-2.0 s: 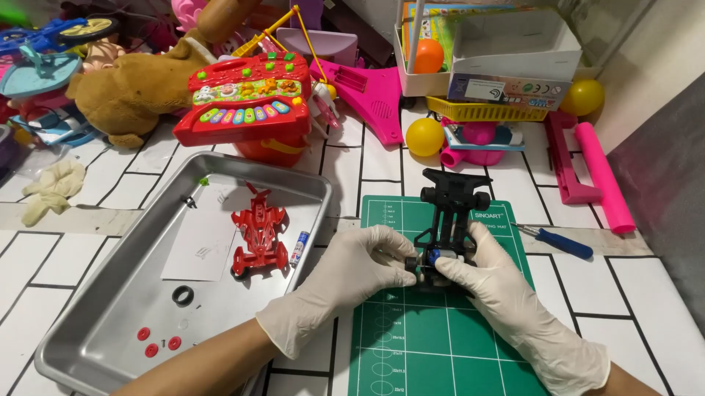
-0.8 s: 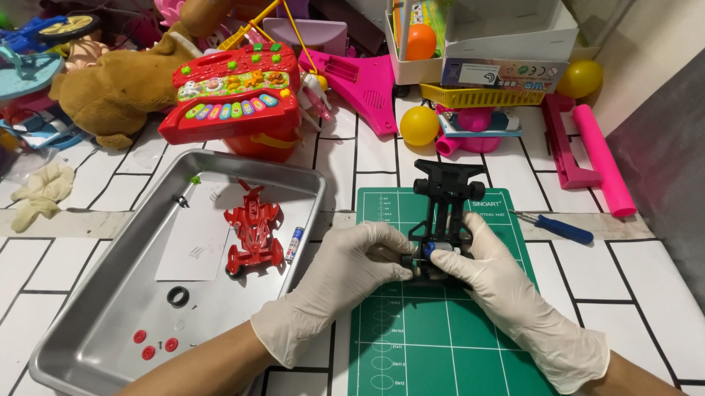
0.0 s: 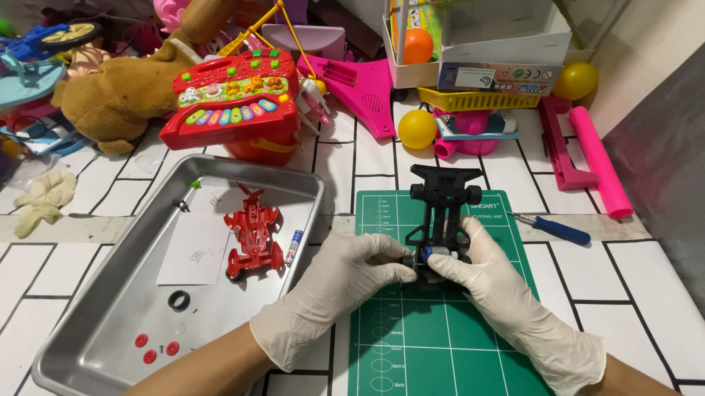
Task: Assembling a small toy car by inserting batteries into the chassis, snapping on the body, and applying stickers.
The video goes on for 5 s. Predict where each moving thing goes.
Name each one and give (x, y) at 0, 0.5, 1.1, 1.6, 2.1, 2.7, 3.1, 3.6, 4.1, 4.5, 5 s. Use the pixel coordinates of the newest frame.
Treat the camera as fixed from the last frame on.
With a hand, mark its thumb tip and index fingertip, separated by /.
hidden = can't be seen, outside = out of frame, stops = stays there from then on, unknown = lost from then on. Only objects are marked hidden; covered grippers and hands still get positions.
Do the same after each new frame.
black rubber tire: (178, 300) (178, 300) (178, 300) (178, 300) (178, 300) (178, 300) (178, 300) (178, 300) (175, 294) (171, 289) (388, 259)
left hand: (413, 281)/(407, 255) (412, 290)/(410, 256) (409, 283)/(411, 254) (413, 276)/(410, 262) (412, 273)/(404, 274) (414, 280)/(401, 284) (414, 296)/(400, 269) (410, 314)/(372, 281) (188, 310)/(178, 266) (156, 311)/(148, 317) (382, 273)/(399, 243)
right hand: (429, 255)/(429, 219) (428, 256)/(429, 220) (430, 255)/(433, 218) (429, 258)/(430, 219) (427, 259)/(431, 218) (425, 263)/(428, 218) (423, 265)/(427, 216) (420, 272)/(429, 221) (418, 281)/(425, 222) (417, 277)/(426, 217) (420, 269)/(434, 216)

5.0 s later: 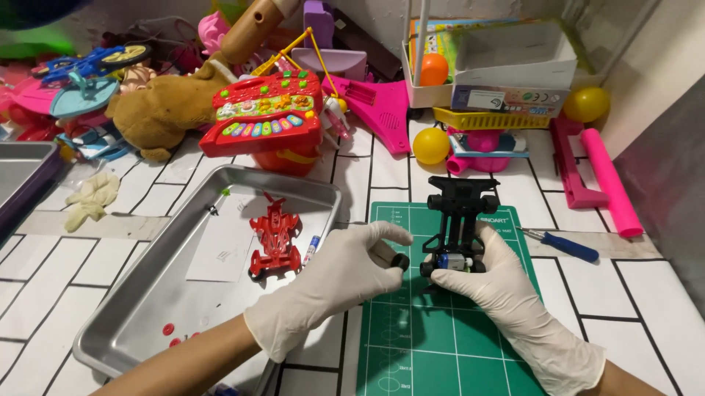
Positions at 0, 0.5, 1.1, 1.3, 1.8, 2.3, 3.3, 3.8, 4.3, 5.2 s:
black rubber tire: (401, 262) (419, 268) (426, 267) (423, 268) (421, 271) (420, 272) (423, 267) (422, 271) stops
left hand: (395, 274)/(412, 247) (410, 274)/(419, 258) (420, 278)/(424, 258) (421, 284)/(419, 260) (422, 290)/(419, 264) (417, 287)/(419, 265) (420, 273)/(420, 270) (422, 286)/(429, 274) (416, 283)/(427, 274) (418, 287)/(423, 268)

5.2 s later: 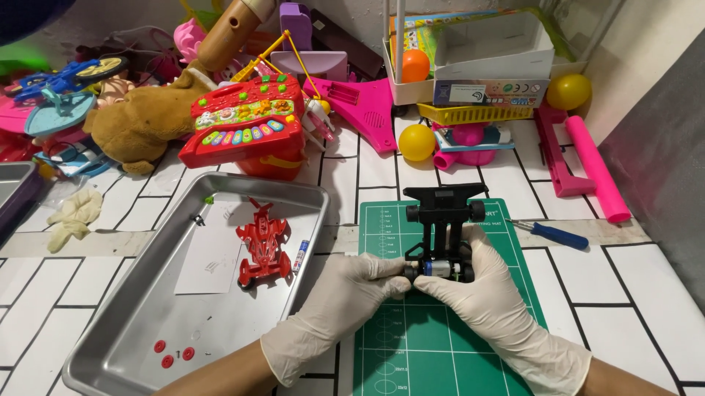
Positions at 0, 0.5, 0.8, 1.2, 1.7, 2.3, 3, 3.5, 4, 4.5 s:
black toy car chassis: (442, 240) (444, 233) (441, 235) (440, 238) (438, 240) (437, 241) (437, 233) (429, 235) (419, 243) (417, 246)
left hand: (408, 287)/(412, 268) (407, 282)/(404, 263) (405, 286)/(403, 266) (404, 286)/(401, 267) (405, 290)/(402, 269) (406, 289)/(403, 271) (408, 282)/(407, 265) (407, 274)/(402, 258) (401, 278)/(402, 251) (409, 274)/(400, 247)
right hand: (416, 280)/(434, 234) (421, 273)/(437, 229) (419, 275)/(433, 229) (419, 278)/(434, 232) (416, 280)/(432, 235) (414, 282)/(429, 235) (416, 273)/(427, 225) (430, 258)/(420, 221) (425, 280)/(417, 226) (429, 280)/(414, 228)

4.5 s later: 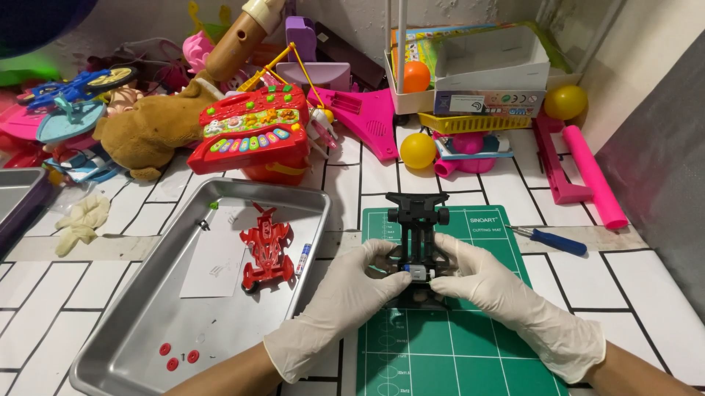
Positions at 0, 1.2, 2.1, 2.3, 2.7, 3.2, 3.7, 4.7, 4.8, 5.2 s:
black toy car chassis: (418, 250) (412, 260) stops
left hand: (409, 277)/(400, 251) (409, 288)/(404, 281) (411, 290)/(408, 280) (412, 289)/(410, 277) (409, 287)/(409, 277) (411, 289)/(410, 277) (413, 292)/(411, 278) (416, 286)/(411, 274) (415, 284)/(412, 271) (415, 296)/(412, 275)
right hand: (429, 284)/(415, 233) (419, 287)/(403, 246) (418, 286)/(402, 247) (418, 285)/(401, 246) (419, 281)/(400, 246) (417, 287)/(403, 246) (416, 287)/(401, 249) (415, 296)/(401, 250) (415, 295)/(401, 248) (416, 285)/(400, 250)

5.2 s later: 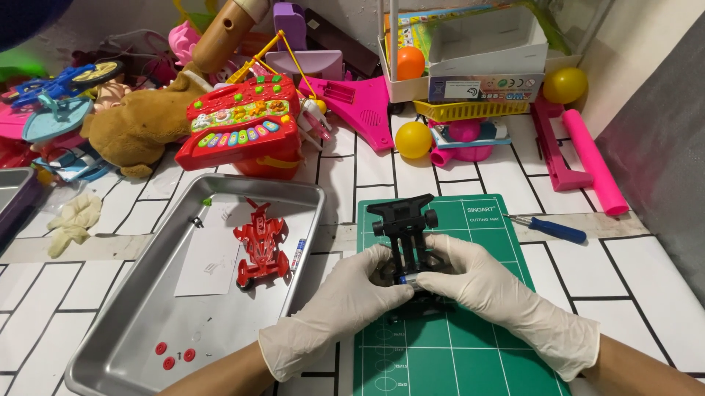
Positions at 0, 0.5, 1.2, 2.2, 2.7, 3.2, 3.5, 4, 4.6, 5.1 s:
black toy car chassis: (409, 255) (411, 253) (410, 267) (413, 270) (415, 272) (416, 278) stops
left hand: (413, 290)/(410, 268) (411, 283)/(410, 261) (422, 288)/(410, 274) (417, 292)/(411, 274) (418, 294)/(404, 264) (420, 298)/(394, 271) (418, 299)/(396, 277) (417, 303)/(395, 275) (415, 306)/(395, 279) (421, 301)/(392, 274)
right hand: (414, 278)/(398, 243) (418, 274)/(400, 239) (438, 244)/(435, 245) (436, 259)/(428, 237) (431, 253)/(428, 218) (434, 253)/(427, 219) (440, 262)/(421, 242) (432, 267)/(414, 244) (432, 270)/(416, 248) (442, 259)/(426, 238)

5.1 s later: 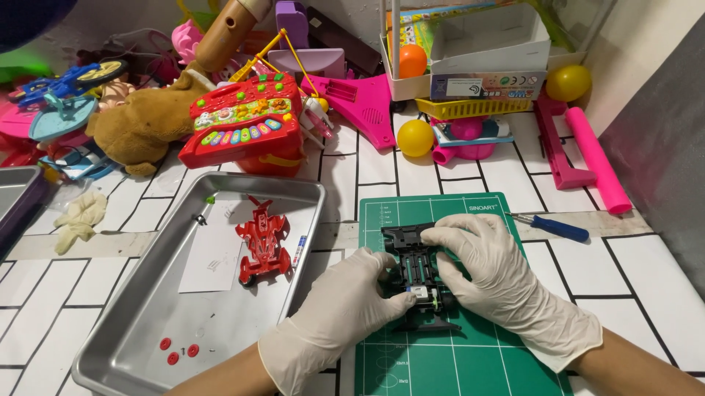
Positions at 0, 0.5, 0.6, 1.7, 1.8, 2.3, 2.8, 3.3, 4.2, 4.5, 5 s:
black toy car chassis: (418, 277) (417, 278) (417, 278) (417, 278) (417, 278) (419, 277) (423, 274) (441, 281) stops
black rubber tire: hidden (396, 305) (396, 305) (396, 305) (396, 305) (394, 307) (395, 305) (417, 323) hidden hidden hidden
black rubber tire: (245, 279) hidden hidden (208, 263) (244, 249) (371, 242) (396, 237) (413, 249) (407, 259) stops
left hand: (421, 298)/(394, 271) (322, 233)/(328, 223) (269, 258)/(274, 239) (214, 269)/(217, 252) (251, 261)/(262, 245) (372, 250)/(379, 228) (394, 251)/(396, 234) (409, 266)/(413, 247) (407, 271)/(407, 250) (406, 274)/(405, 252) (408, 278)/(408, 254)
right hand: (443, 256)/(427, 234) (443, 251)/(428, 220) (442, 250)/(429, 219) (442, 233)/(449, 204) (432, 236)/(443, 211) (428, 241)/(437, 220) (433, 236)/(428, 210) (421, 249)/(431, 213) (417, 262)/(423, 218) stops

